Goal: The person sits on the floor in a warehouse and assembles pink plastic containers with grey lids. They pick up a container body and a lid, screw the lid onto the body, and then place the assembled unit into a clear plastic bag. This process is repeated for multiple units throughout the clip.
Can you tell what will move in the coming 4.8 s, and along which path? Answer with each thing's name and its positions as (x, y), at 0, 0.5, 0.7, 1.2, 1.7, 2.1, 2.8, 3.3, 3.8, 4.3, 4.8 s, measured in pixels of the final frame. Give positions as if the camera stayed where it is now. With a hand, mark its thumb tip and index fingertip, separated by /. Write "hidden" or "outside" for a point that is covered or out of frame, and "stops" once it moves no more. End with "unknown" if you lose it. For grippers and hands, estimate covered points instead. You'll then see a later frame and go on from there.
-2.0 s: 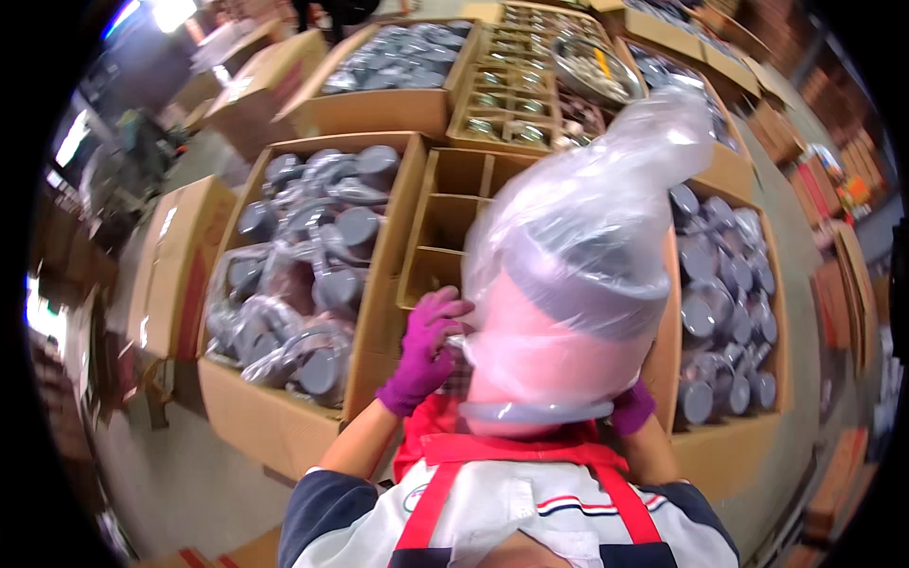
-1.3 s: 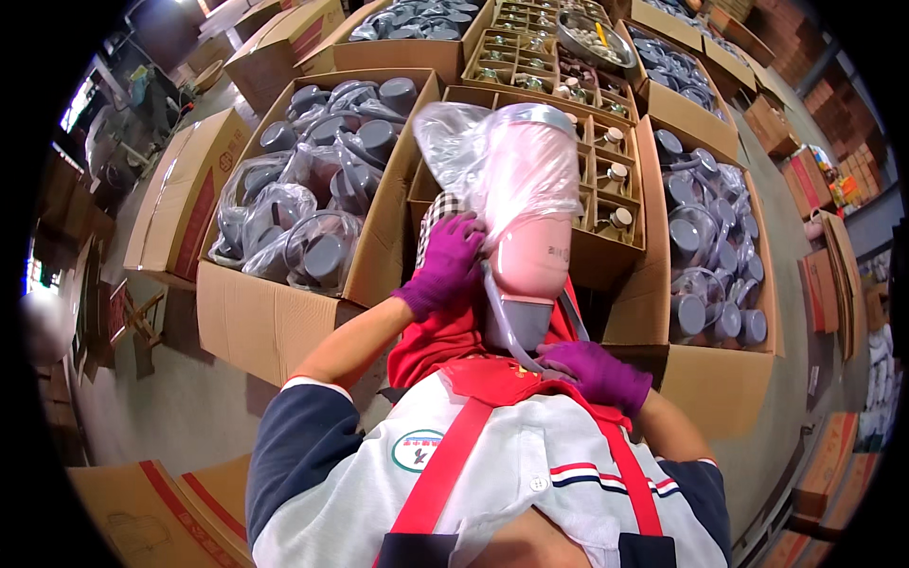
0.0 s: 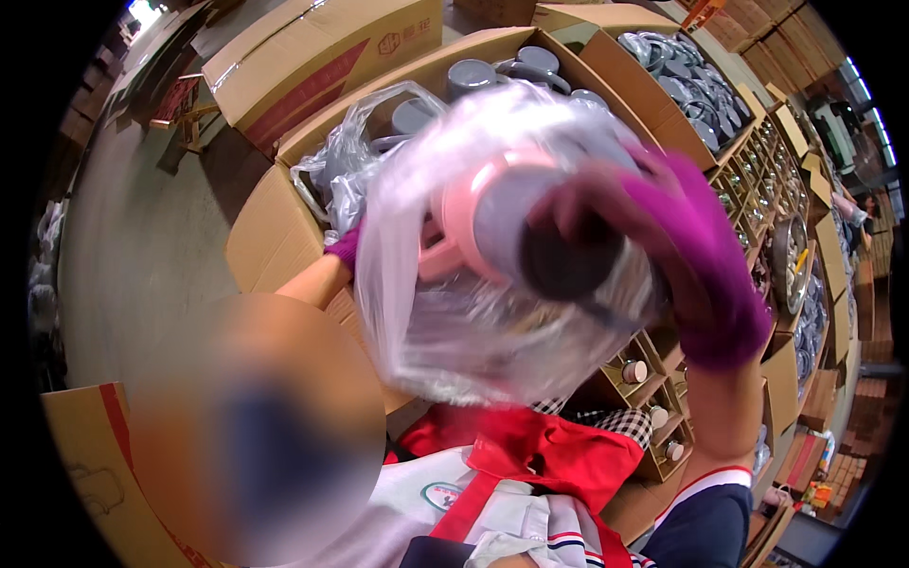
pink thermos with grey ends: (504, 220) (458, 182) (462, 196) (462, 196) (462, 196) hidden hidden hidden hidden hidden hidden
clear plastic bag: (483, 256) (447, 160) (463, 168) stops
pink thermos body with grey handle: (522, 262) (522, 262) (522, 262) (692, 337) (649, 544) (693, 513) (640, 441) stops
round grey screw lid: hidden hidden hidden hidden outside (790, 527) (714, 416) (747, 486) (747, 486) (698, 409) (812, 465)
silvery glass liner: hidden hidden hidden hidden hidden hidden (628, 420) (806, 462) (788, 453) (743, 473) (735, 484)
left hand: (439, 233)/(439, 213) (514, 234)/(552, 215) (552, 246)/(566, 245) unknown
right hand: (575, 224)/(554, 193) (614, 224)/(631, 185) (667, 374)/(682, 352) (721, 348)/(698, 311) (745, 479)/(739, 427) (769, 453)/(765, 410) (715, 439)/(710, 419) (745, 437)/(736, 397) (722, 458)/(754, 405) (688, 404)/(709, 394) (806, 459)/(832, 435)

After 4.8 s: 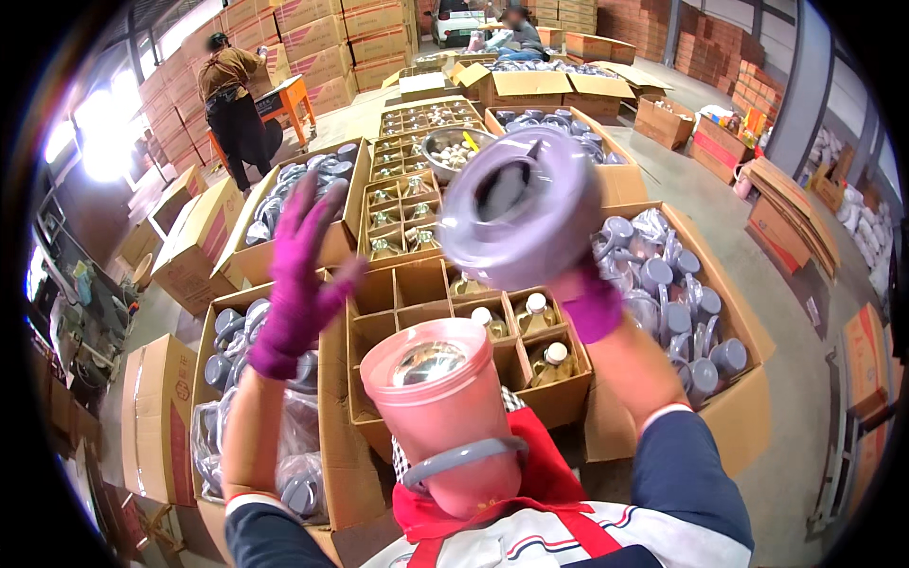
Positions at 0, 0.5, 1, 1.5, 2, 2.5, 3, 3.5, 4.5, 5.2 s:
pink thermos body with grey handle: (443, 412) (443, 412) (453, 434) (455, 442) (441, 438) (439, 431) (462, 442) (451, 429) (439, 422) (460, 420)
round grey screw lid: (520, 206) (460, 255) (429, 348) (424, 350) (419, 367) (412, 367) (437, 369) (425, 351) (410, 351) (487, 332)
left hand: (384, 267)/(379, 203) (394, 335)/(379, 266) (411, 414)/(421, 341) (444, 421)/(417, 338) (435, 419)/(398, 357) (352, 374)/(379, 351) (339, 350)/(392, 335) (374, 348)/(361, 294) (349, 348)/(355, 322) (302, 413)/(297, 412)
right hand: (496, 225)/(485, 177) (425, 293)/(408, 236) (467, 274)/(405, 323) (474, 368)/(447, 325) (468, 325)/(429, 332) (458, 348)/(431, 333) (474, 311)/(451, 333) (495, 269)/(456, 283) (476, 282)/(442, 296) (475, 318)/(472, 309)

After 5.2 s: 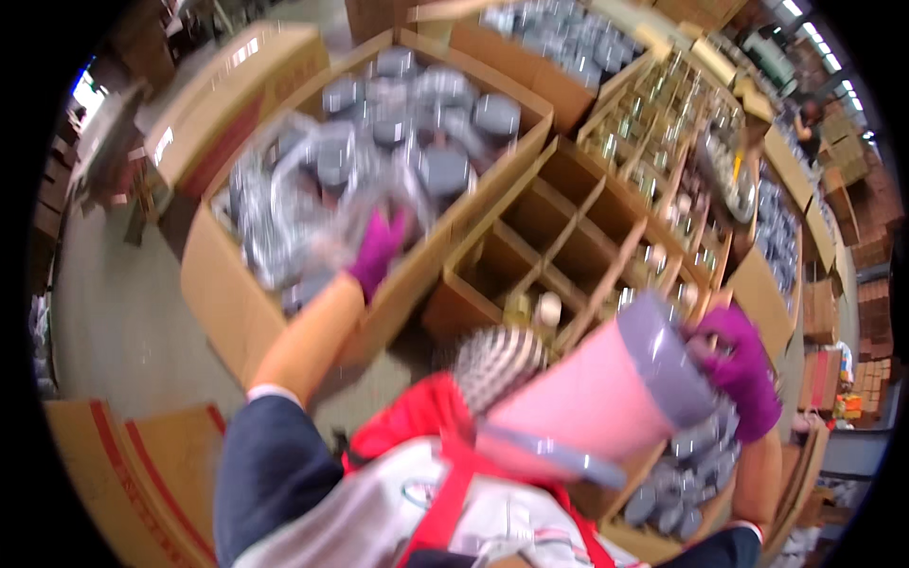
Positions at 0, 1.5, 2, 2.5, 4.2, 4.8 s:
pink thermos body with grey handle: (582, 405) (561, 418) (553, 394) (502, 429) hidden hidden
round grey screw lid: (668, 358) (635, 373) (631, 281) hidden hidden hidden
clear plastic bag: (348, 227) (587, 304) (577, 337) (500, 426) hidden hidden
left hand: (409, 212)/(402, 203) (522, 321)/(544, 321) (466, 417)/(478, 403) (465, 527)/(489, 505) (580, 567)/(670, 540) (488, 398)/(506, 375)
right hand: (691, 354)/(692, 340) (681, 422)/(688, 401) (502, 531)/(499, 518) (536, 556)/(531, 543) (576, 441)/(605, 423) (628, 508)/(650, 496)

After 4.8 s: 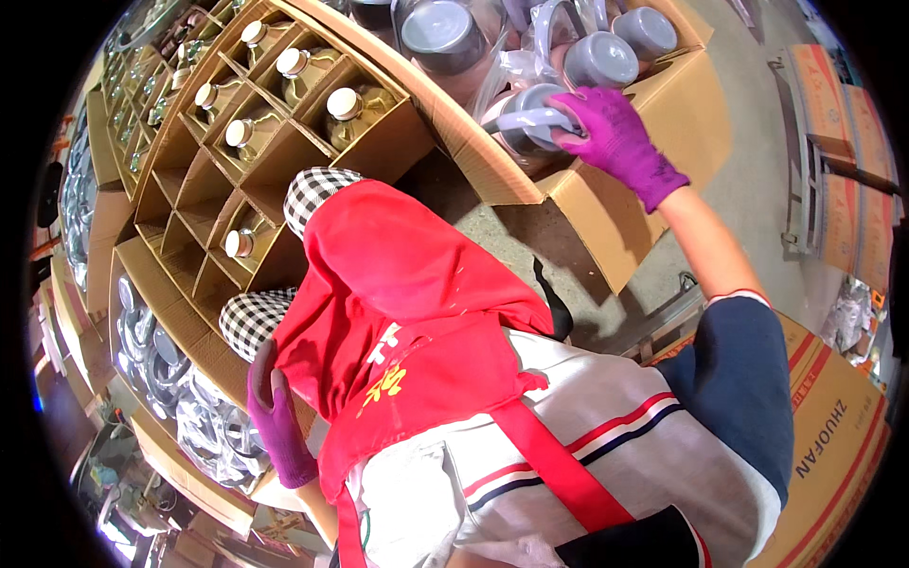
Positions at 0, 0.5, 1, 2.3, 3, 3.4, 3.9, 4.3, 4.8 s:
pink thermos body with grey handle: (533, 121) (744, 71) (240, 417) (165, 371) (182, 389) stops
round grey screw lid: hidden hidden (125, 321) (165, 226) (147, 166) hidden hidden hidden hidden
silvery glass liner: (247, 244) (247, 244) hidden hidden (144, 294) hidden (148, 315) (138, 339) (128, 371)
clear plastic bag: hidden hidden (192, 355) (269, 426) stops
left hand: (281, 367)/(268, 339) (314, 211)/(296, 159) (101, 319)/(109, 296) (90, 303)/(76, 227) (129, 244)/(97, 231) unknown

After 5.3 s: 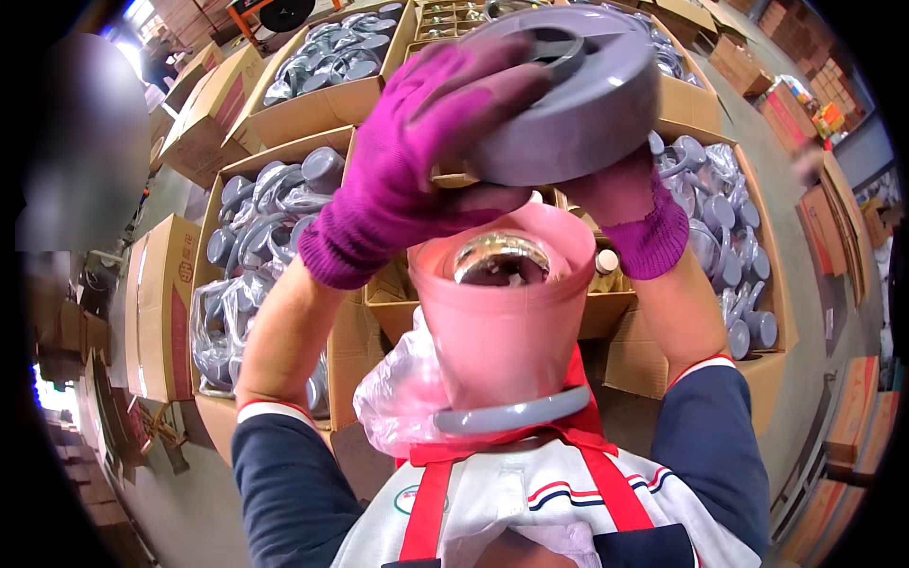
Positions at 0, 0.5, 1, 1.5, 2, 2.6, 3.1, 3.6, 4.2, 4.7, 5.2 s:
pink thermos body with grey handle: (504, 319) (530, 319) (521, 327) (507, 340) (498, 346) (492, 363) (510, 363) (512, 379) (501, 392) (508, 368) (501, 369)
round grey screw lid: (561, 92) (519, 228) (510, 231) (503, 248) (487, 207) (487, 233) (500, 256) (510, 278) (514, 279) (531, 248) (492, 253)
left hand: (497, 182)/(511, 61) (478, 297)/(490, 243) (464, 240)/(475, 222) (415, 198)/(458, 206) (449, 243)/(444, 168) (430, 242)/(447, 194) (392, 280)/(421, 212) (388, 230)/(471, 230) (528, 344)/(505, 243) (525, 293)/(520, 228) (443, 260)/(450, 188)
right hand: (584, 74)/(514, 79) (594, 154)/(498, 184) (567, 131)/(470, 178) (589, 240)/(543, 232) (625, 153)/(562, 149) (585, 128)/(495, 173) (627, 154)/(498, 176) (646, 261)/(570, 271) (616, 262)/(554, 220) (602, 173)/(526, 186) (586, 193)/(536, 190)

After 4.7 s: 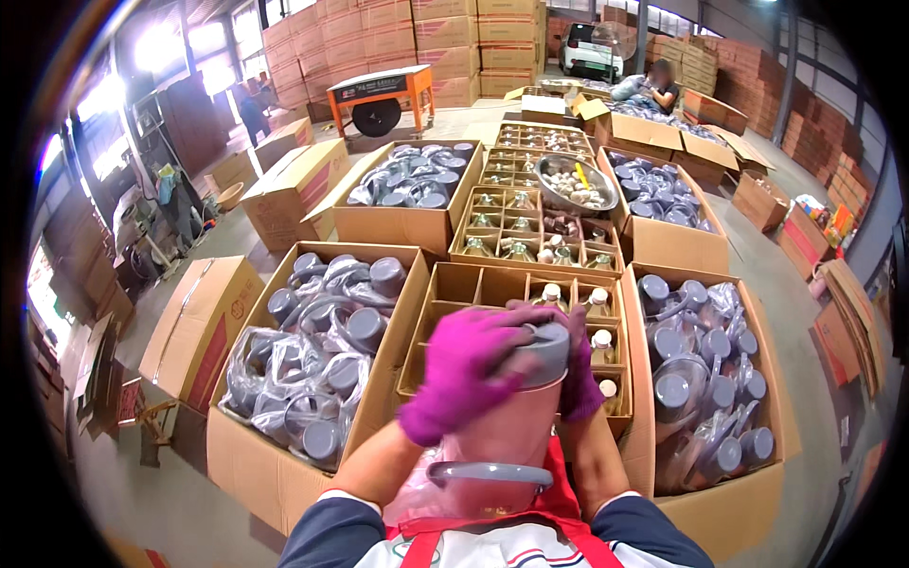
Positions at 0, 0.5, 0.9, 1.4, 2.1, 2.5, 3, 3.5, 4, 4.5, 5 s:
pink thermos body with grey handle: (500, 433) (494, 422) (508, 424) (531, 499) (516, 471) (535, 482) (560, 456) (531, 444) (508, 442) stops
round grey screw lid: (528, 351) (500, 344) (532, 350) (580, 422) (565, 420) (625, 433) (641, 390) (595, 390) (529, 365) stops
clear plastic bag: (419, 490) (419, 490) (419, 490) (419, 490) (419, 490) (419, 490) (419, 490) (432, 374) (463, 313) (476, 259) (540, 370)
left hand: (519, 376)/(521, 334) (470, 342)/(481, 302) (505, 359)/(515, 331) (553, 475)/(572, 433) (589, 531)/(602, 509) (389, 413)/(379, 368) (388, 417)/(425, 451) (422, 310)/(432, 290) (436, 230)/(438, 209) (395, 258)/(407, 247) (449, 462)/(459, 453)
right hand: (585, 305)/(533, 313) (566, 314)/(535, 312) (568, 287)/(516, 308) (592, 404)/(602, 378) (654, 469)/(629, 425) (673, 393)/(642, 379) (679, 367)/(649, 355) (610, 362)/(621, 354) (583, 250)/(579, 246) (556, 236)/(541, 251) (567, 389)/(554, 373)

